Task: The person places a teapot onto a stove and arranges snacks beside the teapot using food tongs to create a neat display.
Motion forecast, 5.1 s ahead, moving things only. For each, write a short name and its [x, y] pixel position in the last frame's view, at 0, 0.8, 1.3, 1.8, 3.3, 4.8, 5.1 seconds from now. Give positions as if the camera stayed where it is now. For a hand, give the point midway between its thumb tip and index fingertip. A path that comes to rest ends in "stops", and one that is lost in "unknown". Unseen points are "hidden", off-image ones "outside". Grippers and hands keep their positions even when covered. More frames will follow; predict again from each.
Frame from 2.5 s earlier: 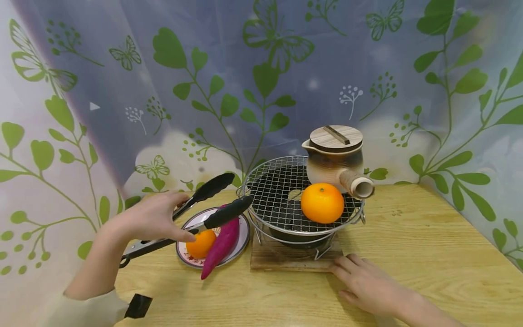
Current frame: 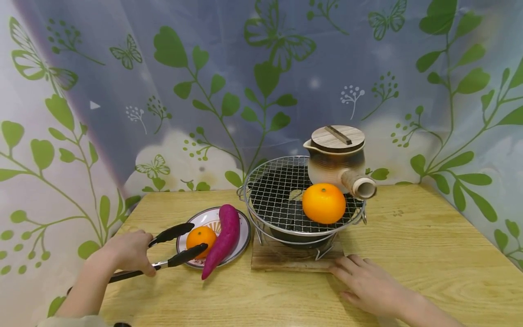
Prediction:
black and steel food tongs: [155, 265] [162, 266] [164, 265] [164, 256] [176, 230] [211, 229] [216, 232]
orange: [202, 243] [202, 241] [204, 239] [203, 226] [227, 193] [271, 199] [276, 204]
left hand: [160, 254] [167, 255] [169, 255] [166, 246] [182, 212] [217, 211] [221, 215]

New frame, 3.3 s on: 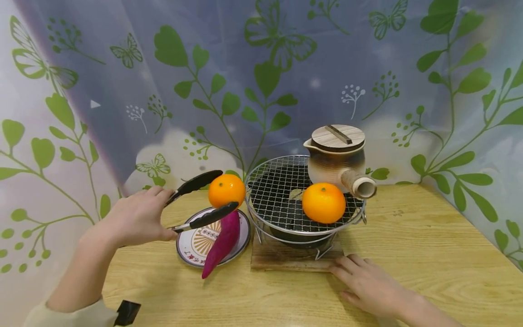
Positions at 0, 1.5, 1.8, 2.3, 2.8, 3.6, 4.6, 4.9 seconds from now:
black and steel food tongs: [176, 229] [211, 228] [216, 231] [220, 230] [221, 230] [209, 233] [187, 236] [182, 236]
orange: [227, 193] [270, 199] [275, 203] stops
left hand: [182, 211] [217, 210] [221, 214] [226, 212] [227, 213] [215, 213] [193, 215] [188, 216]

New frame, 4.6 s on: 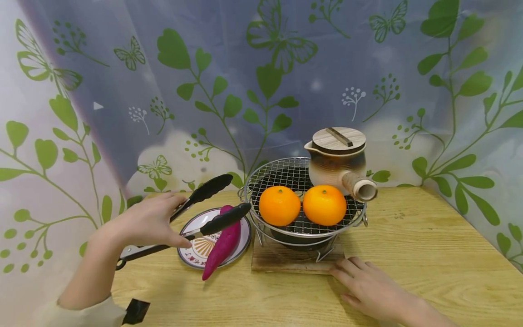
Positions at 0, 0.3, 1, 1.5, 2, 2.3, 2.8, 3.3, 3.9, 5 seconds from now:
black and steel food tongs: [188, 237] [183, 237] [182, 242] [189, 249] [193, 254] [197, 258] [204, 260] [201, 262] [197, 262] [193, 263]
purple sweet potato: [226, 243] [226, 243] [226, 243] [226, 243] [226, 243] [226, 243] [227, 239] [225, 239] [223, 235] [219, 231]
left hand: [194, 216] [189, 217] [188, 228] [191, 238] [192, 250] [195, 255] [202, 260] [199, 261] [197, 264] [193, 263]

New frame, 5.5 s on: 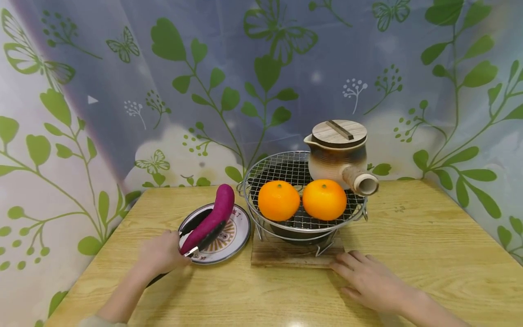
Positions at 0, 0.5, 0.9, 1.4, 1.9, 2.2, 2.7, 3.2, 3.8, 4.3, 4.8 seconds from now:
black and steel food tongs: [187, 253] [183, 241] [182, 229] [187, 215] [198, 203] [206, 193] [219, 187] [232, 187] [241, 188] [246, 190] [248, 190]
purple sweet potato: [213, 220] [210, 205] [211, 191] [217, 178] [229, 167] [237, 158] [254, 156] [267, 158] [276, 162] [279, 167] [281, 168]
left hand: [188, 251] [184, 237] [183, 225] [187, 209] [198, 197] [206, 186] [218, 183] [232, 184] [241, 185] [244, 190] [247, 188]

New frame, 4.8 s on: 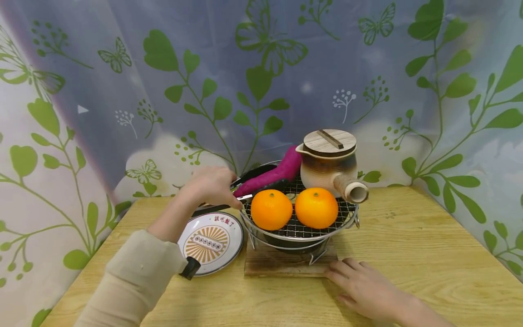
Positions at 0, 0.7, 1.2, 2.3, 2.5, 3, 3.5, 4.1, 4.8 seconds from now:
black and steel food tongs: [240, 198] [238, 197] [236, 196] [209, 193] [202, 195] [194, 200] [189, 207] [184, 219] [158, 227]
left hand: [240, 196] [239, 193] [237, 190] [211, 184] [205, 186] [193, 190] [191, 199] [183, 209] [159, 220]

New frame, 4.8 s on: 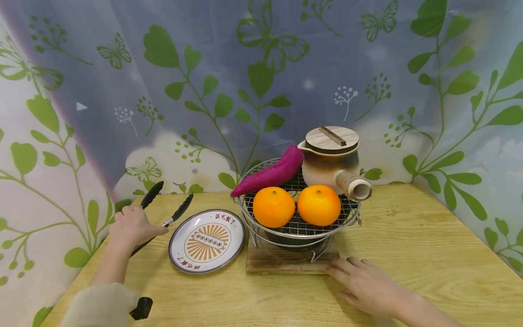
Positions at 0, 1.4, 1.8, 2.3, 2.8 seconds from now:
black and steel food tongs: [159, 225] [151, 242] stops
left hand: [160, 219] [153, 238] stops

